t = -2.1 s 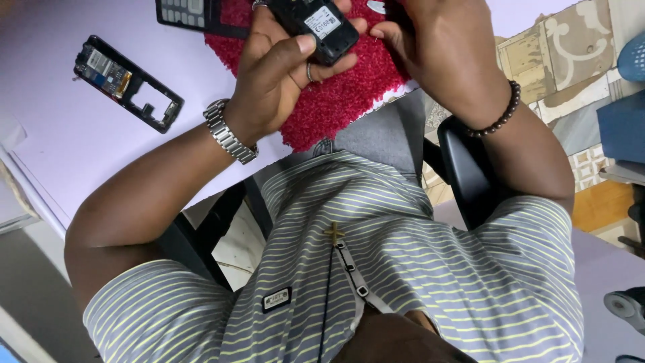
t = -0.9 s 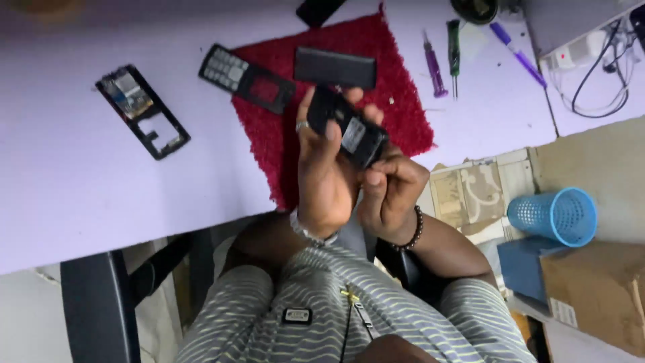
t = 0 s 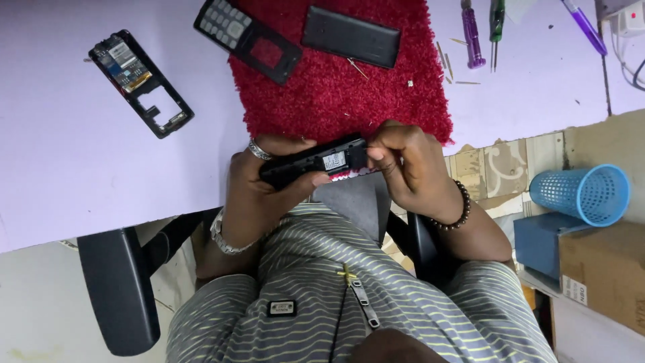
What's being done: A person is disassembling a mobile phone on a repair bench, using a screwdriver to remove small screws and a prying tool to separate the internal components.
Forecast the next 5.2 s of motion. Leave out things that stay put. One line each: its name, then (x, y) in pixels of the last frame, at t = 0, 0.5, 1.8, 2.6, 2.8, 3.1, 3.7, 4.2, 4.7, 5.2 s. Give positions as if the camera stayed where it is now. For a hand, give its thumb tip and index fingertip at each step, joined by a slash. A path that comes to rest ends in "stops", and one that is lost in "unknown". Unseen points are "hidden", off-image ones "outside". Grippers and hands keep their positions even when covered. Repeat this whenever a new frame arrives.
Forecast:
black phone body with green circuit board: (313, 161) (312, 149) (321, 154) (324, 150) (322, 149) (322, 156) (324, 161) (322, 167) (310, 152) (298, 163)
small metal prying blade: hidden (360, 127) hidden hidden hidden hidden hidden hidden (372, 132) (365, 133)
left hand: (324, 177)/(307, 149) (320, 150)/(314, 135) (325, 158)/(324, 140) (326, 155)/(321, 137) (325, 153)/(322, 138) (326, 159)/(325, 141) (324, 164)/(330, 143) (328, 168)/(332, 150) (317, 159)/(311, 141) (299, 154)/(287, 126)
right hand: (375, 147)/(374, 157) (382, 125)/(372, 130) (369, 122)/(364, 131) (367, 137)/(362, 136) (359, 138)/(355, 138) (367, 140)/(357, 137) (354, 139)/(349, 137) (357, 145)/(351, 145) (378, 136)/(381, 128) (349, 160)/(338, 128)

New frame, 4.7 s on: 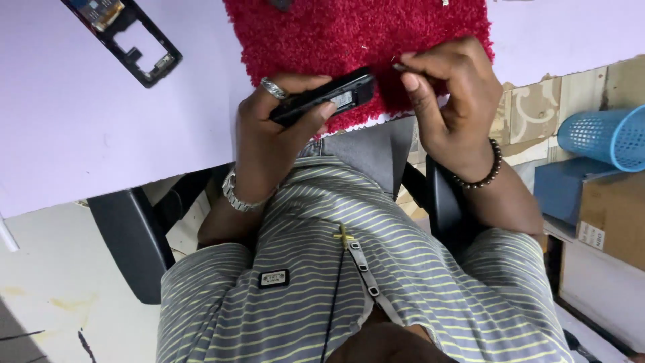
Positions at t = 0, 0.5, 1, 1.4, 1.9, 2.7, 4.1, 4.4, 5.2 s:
black phone body with green circuit board: (322, 98) (309, 111) (317, 117) (320, 121) (319, 129) (351, 84) (310, 57) (311, 59) (322, 62)
small metal prying blade: (400, 67) (392, 67) (392, 67) (392, 67) (392, 67) (392, 67) (349, 91) (348, 89) (357, 89)
left hand: (330, 106)/(323, 84) (309, 99)/(294, 65) (327, 115)/(301, 80) (332, 123)/(308, 84) (335, 126)/(310, 96) (399, 140)/(367, 75) (328, 81)/(312, 50) (329, 82)/(310, 49) (342, 90)/(321, 53)
right hand: (406, 73)/(409, 63) (369, 106)/(357, 64) (370, 121)/(350, 91) (368, 121)/(351, 97) (375, 126)/(352, 106) (390, 131)/(407, 104) (363, 102)/(368, 93) (360, 100)/(368, 95) (366, 97)/(374, 103)

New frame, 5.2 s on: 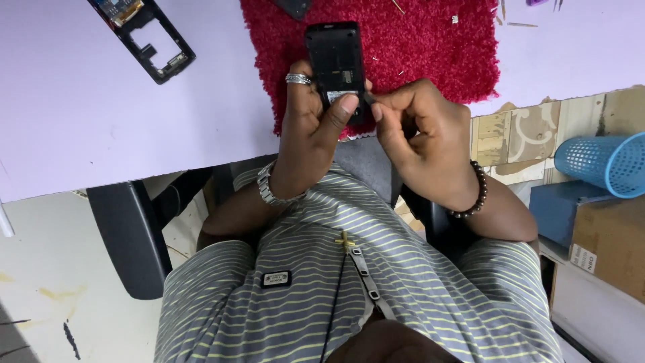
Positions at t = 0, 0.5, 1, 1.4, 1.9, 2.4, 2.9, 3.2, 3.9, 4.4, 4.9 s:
black phone body with green circuit board: (336, 72) (339, 76) (348, 66) (348, 67) (349, 70) (349, 69) (347, 68) (346, 70) (352, 80) (351, 77) (352, 72)
small metal prying blade: (370, 99) (371, 104) (381, 84) (380, 84) (379, 86) (378, 85) (377, 84) (376, 84) (379, 94) stops
left hand: (353, 99)/(335, 63) (350, 101)/(338, 62) (371, 123)/(338, 51) (371, 127)/(341, 54) (369, 125)/(345, 59) (366, 127)/(345, 59) stops
right hand: (376, 107)/(384, 113) (374, 109)/(379, 110) (390, 83)/(389, 89) (389, 84)/(387, 88) (387, 85)/(384, 89) (386, 85)/(384, 88) (385, 84)/(382, 87) (384, 84)/(381, 89) (387, 94)/(387, 95) stops

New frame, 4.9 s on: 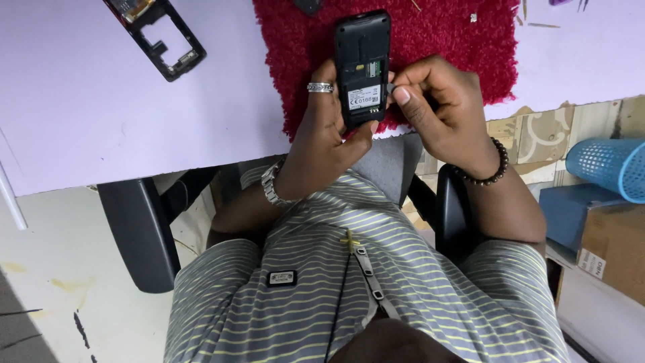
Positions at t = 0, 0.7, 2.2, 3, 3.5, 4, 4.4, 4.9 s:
black phone body with green circuit board: (363, 69) (356, 72) (348, 78) (348, 78) (352, 84) (354, 89) (356, 87) (359, 74)
small metal prying blade: (391, 89) (386, 96) hidden hidden hidden hidden (390, 100) (417, 85)
left hand: (376, 128)/(353, 56) (366, 102)/(358, 64) (376, 121)/(345, 61) (384, 120)/(335, 69) (388, 113)/(347, 74) (385, 122)/(349, 85) (378, 137)/(345, 71) (376, 123)/(346, 48)
right hand: (399, 91)/(396, 91) (396, 101)/(389, 97) (400, 114)/(387, 95) (394, 119)/(389, 100) (385, 113)/(382, 106) (393, 104)/(394, 103) (413, 89)/(395, 95) (429, 92)/(427, 98)

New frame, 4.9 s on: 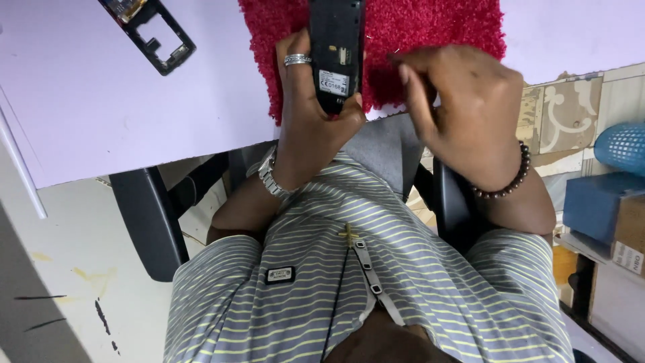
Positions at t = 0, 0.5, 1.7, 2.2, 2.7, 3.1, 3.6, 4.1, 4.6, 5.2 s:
black phone body with green circuit board: (336, 52) (351, 41) (302, 47) (300, 48) (300, 52) (303, 54) (303, 64) (301, 63) (311, 59) (308, 63)
phone front cover with white keypad backing: hidden (372, 41) (397, 24) (403, 29) (388, 36) (386, 36) (386, 33) (381, 37) stops
small metal prying blade: (394, 59) hidden hidden hidden hidden hidden (393, 24) stops
left hand: (358, 102)/(320, 26) (377, 88)/(322, 9) (304, 82)/(319, 11) (284, 71)/(306, 16) (258, 65)/(321, 15) (258, 64)/(320, 14) (292, 82)/(302, 23) (311, 75)/(289, 39) (270, 80)/(306, 35) (280, 85)/(292, 44)
right hand: (405, 64)/(405, 72) (401, 85)/(375, 23) (432, 13)/outside (448, 14)/outside (443, 18)/(376, 12) (430, 25)/(390, 14) (417, 14)/outside (349, 118)/(363, 64) (363, 83)/(363, 55) (356, 94)/(358, 76)

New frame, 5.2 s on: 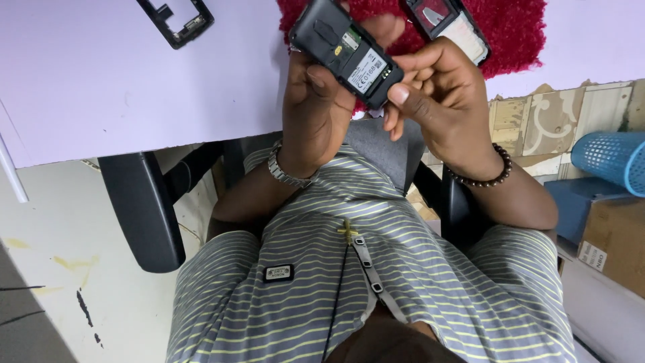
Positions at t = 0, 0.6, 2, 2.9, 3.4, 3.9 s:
black phone body with green circuit board: (347, 51) (335, 60) (376, 44) (311, 59) (319, 57) (321, 63)
phone front cover with white keypad backing: (447, 25) (447, 25) (447, 25) (456, 39) hidden hidden
left hand: (316, 73)/(329, 30) (292, 58)/(358, 19) (380, 80)/(350, 12) (282, 53)/(309, 22) (273, 51)/(320, 27) (271, 54)/(337, 29)
right hand: (393, 89)/(395, 70) (362, 124)/(376, 111) (392, 94)/(388, 70) (414, 57)/(480, 2) unknown

